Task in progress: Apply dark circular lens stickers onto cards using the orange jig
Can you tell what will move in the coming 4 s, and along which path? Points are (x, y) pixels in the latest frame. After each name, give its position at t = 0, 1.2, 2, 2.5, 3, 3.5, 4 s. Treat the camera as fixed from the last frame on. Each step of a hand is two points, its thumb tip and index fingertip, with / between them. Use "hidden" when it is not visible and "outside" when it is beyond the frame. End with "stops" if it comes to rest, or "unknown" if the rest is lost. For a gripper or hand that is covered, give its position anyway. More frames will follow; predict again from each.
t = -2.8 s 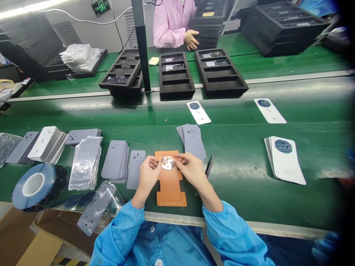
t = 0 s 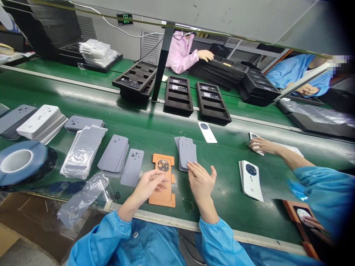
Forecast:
dark round lens sticker: (163, 166) hidden hidden hidden (151, 163) (144, 151) hidden
grey and white phone-back card: (188, 152) (167, 175) (164, 179) (163, 179) (150, 177) (147, 164) hidden
clear sticker backing strip: hidden hidden hidden hidden hidden (65, 219) (36, 224)
left hand: (166, 174)/(166, 175) (161, 185)/(164, 184) (157, 203)/(161, 190) (156, 203)/(162, 188) (147, 182)/(145, 170) (132, 176)/(128, 165) (78, 203)/(81, 196)
right hand: (192, 168)/(187, 166) (177, 173)/(179, 157) (165, 175)/(162, 163) (158, 176)/(160, 162) (162, 186)/(159, 174) (151, 168)/(150, 159) unknown

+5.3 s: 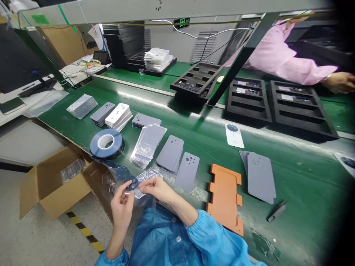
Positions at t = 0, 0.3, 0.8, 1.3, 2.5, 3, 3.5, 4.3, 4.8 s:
dark round lens sticker: (131, 183) (132, 183) (123, 184) (196, 191) (237, 183) stops
clear sticker backing strip: (123, 182) (122, 183) (133, 187) (131, 189) stops
left hand: (134, 190)/(131, 182) (132, 190)/(130, 183) (117, 184)/(119, 188) (185, 188)/(186, 193) (224, 179)/(220, 177) stops
right hand: (140, 190)/(138, 189) (140, 189)/(136, 188) (143, 189)/(141, 184) (204, 191)/(200, 187) (245, 181)/(233, 177) (244, 181)/(239, 180) (243, 183)/(240, 182) stops

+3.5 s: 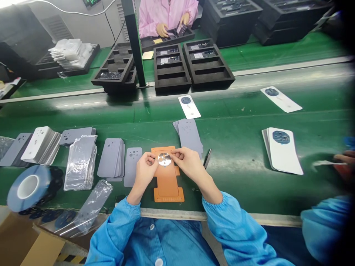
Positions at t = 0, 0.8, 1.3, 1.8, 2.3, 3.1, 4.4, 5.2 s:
grey and white phone-back card: (190, 136) (190, 136) (190, 136) (190, 136) (190, 136) (190, 139) (166, 174) (166, 177)
left hand: (159, 160)/(155, 159) (159, 160)/(156, 159) (158, 160)/(156, 159) (157, 161)/(155, 160) (157, 162)/(155, 160) (166, 169)/(165, 168) (162, 181)/(161, 178) (165, 201)/(166, 184)
right hand: (172, 155)/(171, 155) (171, 156)/(171, 154) (171, 156)/(170, 155) (171, 156)/(170, 155) (178, 152)/(174, 152) (197, 162)/(189, 156) (170, 167)/(164, 148) (166, 172)/(161, 157)

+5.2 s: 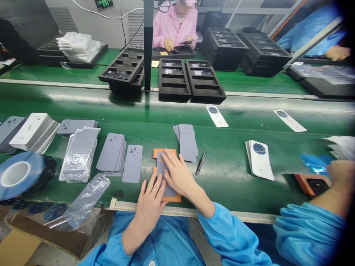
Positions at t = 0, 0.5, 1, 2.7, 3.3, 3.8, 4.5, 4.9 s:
dark round lens sticker: hidden hidden hidden (165, 108) (185, 109) stops
grey and white phone-back card: (166, 174) (164, 174) (166, 173) (165, 114) (188, 115) stops
grey card in clear plastic sleeve: (87, 200) (87, 200) (87, 200) (87, 200) (92, 206) (93, 206) (82, 154) (81, 150)
clear sticker backing strip: (57, 219) (57, 219) (57, 219) hidden (40, 232) (39, 245) (36, 236) (40, 233)
right hand: (166, 169)/(162, 155) (154, 176)/(158, 157) (167, 175)/(171, 160) (161, 115)/(164, 113) (125, 159)/(128, 155) (104, 216)/(88, 204) (68, 157)/(82, 141) (63, 219)/(60, 213)

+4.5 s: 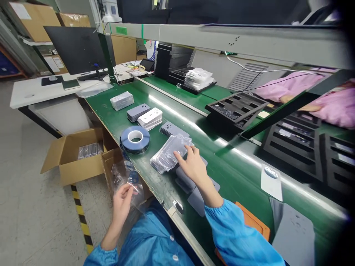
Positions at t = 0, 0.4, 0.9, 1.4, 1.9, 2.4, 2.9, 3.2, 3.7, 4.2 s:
dark round lens sticker: hidden hidden hidden (160, 184) (175, 184) (229, 227) (246, 233) (254, 246) (263, 258) (257, 231)
clear sticker backing strip: (128, 181) (135, 184) (148, 186) (151, 187) (152, 188) (158, 197) stops
left hand: (135, 186)/(133, 185) (147, 189)/(145, 184) (155, 192)/(149, 179) (160, 195)/(152, 179) (161, 195)/(149, 177) (224, 217)/(221, 229) (244, 227)/(236, 230) (260, 244)/(254, 250) (264, 256)/(258, 264) (250, 223)/(241, 219)
right hand: (177, 150)/(185, 145) (152, 190)/(149, 183) (171, 181)/(167, 181) (165, 186)/(161, 185) (182, 187)/(178, 188) (245, 246)/(233, 236) (269, 262)/(265, 255) (264, 246)/(249, 235) (272, 254)/(263, 256) (270, 241)/(267, 242)

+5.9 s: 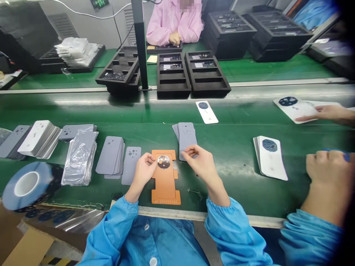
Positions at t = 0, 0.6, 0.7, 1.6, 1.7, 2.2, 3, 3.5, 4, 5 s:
dark round lens sticker: (164, 162) (162, 162) (162, 162) hidden hidden hidden hidden hidden hidden (146, 163)
grey and white phone-back card: (187, 138) (187, 138) (187, 142) (157, 167) (159, 169) (164, 174) (165, 174) (164, 173) (165, 174) (148, 177)
left hand: (156, 163)/(154, 162) (154, 164)/(154, 163) (154, 164)/(154, 163) (154, 169)/(156, 166) (157, 172)/(158, 169) (158, 179)/(157, 169) (160, 201)/(167, 187) (162, 202)/(169, 190) (160, 203)/(167, 186) (143, 180)/(143, 171)
right hand: (183, 154)/(184, 153) (184, 162)/(184, 148) (185, 161)/(184, 149) (160, 195)/(155, 186) (165, 189)/(162, 176) (167, 168)/(163, 149) (160, 177)/(158, 162) (149, 177)/(155, 157) (161, 178)/(163, 162) (156, 190)/(153, 177)

